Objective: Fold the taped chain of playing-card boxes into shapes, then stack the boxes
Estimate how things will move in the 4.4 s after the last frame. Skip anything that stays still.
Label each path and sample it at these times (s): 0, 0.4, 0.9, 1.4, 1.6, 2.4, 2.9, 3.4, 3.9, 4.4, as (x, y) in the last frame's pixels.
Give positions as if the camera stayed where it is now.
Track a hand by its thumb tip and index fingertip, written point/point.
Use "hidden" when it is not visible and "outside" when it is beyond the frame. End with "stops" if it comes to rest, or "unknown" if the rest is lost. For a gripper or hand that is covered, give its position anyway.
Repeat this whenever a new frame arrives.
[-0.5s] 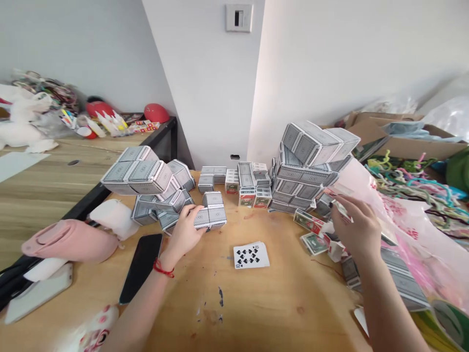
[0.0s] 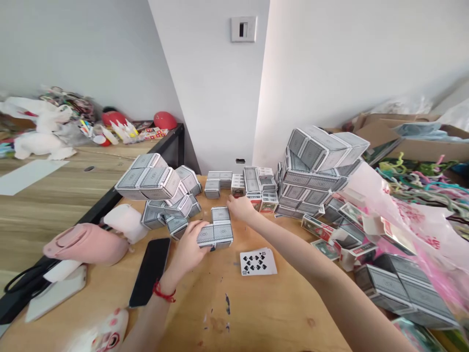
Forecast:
L-shaped grey playing-card block: (218, 230) (219, 204) (219, 212) stops
bundle of red-green card boxes: (237, 185) (237, 185) (237, 185) (240, 181) (235, 165) (247, 243) (236, 235) (246, 242) (263, 247) (269, 257)
clear plastic wrapper: hidden hidden hidden hidden hidden (287, 278) (268, 285) (275, 274) (265, 279) (257, 285)
left hand: (205, 244)/(209, 225) (210, 216)/(212, 200) (230, 201)/(232, 183) (235, 190)/(241, 177) (233, 177)/(236, 156) (242, 253)/(244, 231) (221, 238)/(236, 231) (230, 237)/(241, 230) (267, 268)/(252, 232) (248, 259)/(260, 254)

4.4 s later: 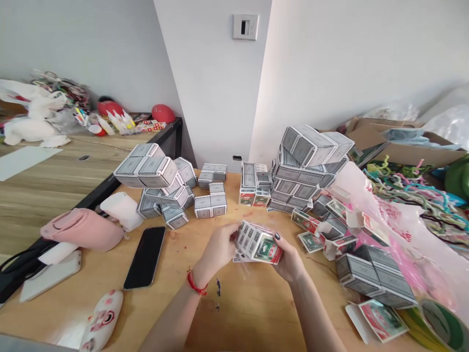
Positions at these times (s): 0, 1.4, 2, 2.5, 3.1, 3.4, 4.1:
L-shaped grey playing-card block: (212, 202) (212, 202) (212, 202) (212, 202) (221, 196) (215, 188) (215, 189)
bundle of red-green card boxes: (258, 243) (254, 219) stops
clear plastic wrapper: (245, 268) (212, 248) (323, 214) hidden hidden hidden hidden
left hand: (239, 246)/(250, 240) (215, 238)/(222, 231) (242, 249)/(244, 238) (222, 246)/(228, 242) (233, 209)/(228, 193) (226, 198)/(222, 183) (228, 178)/(221, 168)
right hand: (274, 236)/(259, 230) (255, 228)/(259, 197) (340, 217)/(337, 209) (355, 215)/(425, 199) (262, 207)/(255, 204) (242, 217)/(236, 215) (246, 222)/(245, 207)

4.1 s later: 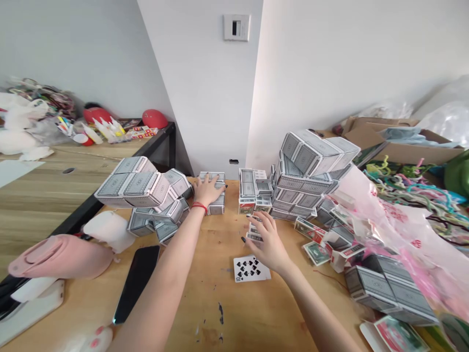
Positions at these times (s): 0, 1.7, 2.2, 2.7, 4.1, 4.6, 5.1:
L-shaped grey playing-card block: (213, 200) (225, 202) stops
L-shaped grey playing-card block: (134, 184) hidden (240, 237) (249, 249) (257, 255) stops
grey playing-card block: (178, 183) (178, 183) (178, 183) (178, 183) (195, 188) (191, 169) (198, 175)
right hand: (249, 238)/(247, 221) (247, 238)/(247, 222) (255, 236)/(262, 208) (261, 239)/(264, 217) (268, 244)/(268, 221) (273, 242)/(273, 223) (271, 243)/(273, 222)

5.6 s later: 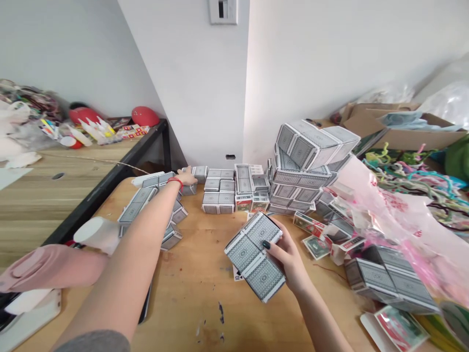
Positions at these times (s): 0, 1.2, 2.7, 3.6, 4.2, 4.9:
L-shaped grey playing-card block: (255, 254) (204, 192) (182, 195) (185, 198) (187, 194) (189, 193)
right hand: (267, 242)/(269, 221) (219, 178)/(228, 168) (209, 209)/(207, 192) (219, 210)/(212, 191) (221, 204)/(211, 193) (203, 226)/(198, 207)

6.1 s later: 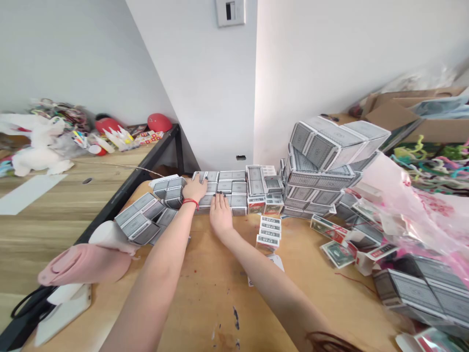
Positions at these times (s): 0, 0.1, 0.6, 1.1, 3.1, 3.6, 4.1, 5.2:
L-shaped grey playing-card block: (203, 197) (202, 197) (195, 204) stops
grey playing-card block: (169, 189) (169, 189) hidden hidden (219, 171) stops
grey playing-card block: (140, 217) (140, 217) (140, 217) (140, 217) (140, 217) (136, 223) (175, 189) (197, 174)
right hand: (214, 208)/(213, 197) (213, 209)/(213, 197) (240, 279)/(227, 279) (246, 281)/(237, 280) (257, 280)/(248, 277) (256, 281)/(247, 278) (252, 280)/(243, 280) (217, 171)/(223, 161)

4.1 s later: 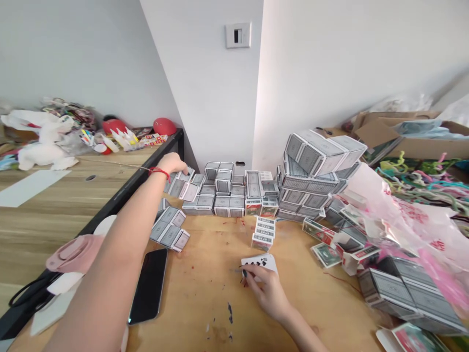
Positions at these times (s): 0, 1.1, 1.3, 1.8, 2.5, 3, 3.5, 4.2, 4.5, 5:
grey playing-card block: (183, 185) (202, 174) (200, 175) stops
grey playing-card block: (171, 231) (171, 231) (171, 231) (171, 231) (175, 229) (219, 215) (241, 169) (239, 158) (229, 179) (224, 188)
left hand: (190, 171)/(183, 167) (198, 175)/(195, 174) (198, 175)/(196, 173) (194, 172)/(193, 171) (179, 223)/(172, 209) (220, 197)/(216, 185) (201, 179)/(208, 180) (195, 177)/(192, 175) (192, 183)/(189, 178) (219, 205)/(217, 197)
right hand: (247, 274)/(239, 274) (218, 174)/(224, 165) (218, 177)/(224, 167) (220, 176)/(228, 165) (245, 240)/(241, 242) (222, 247)/(232, 206) (239, 185)/(246, 164) (243, 176)/(247, 153) (247, 193)/(233, 175) (239, 199)/(249, 172)

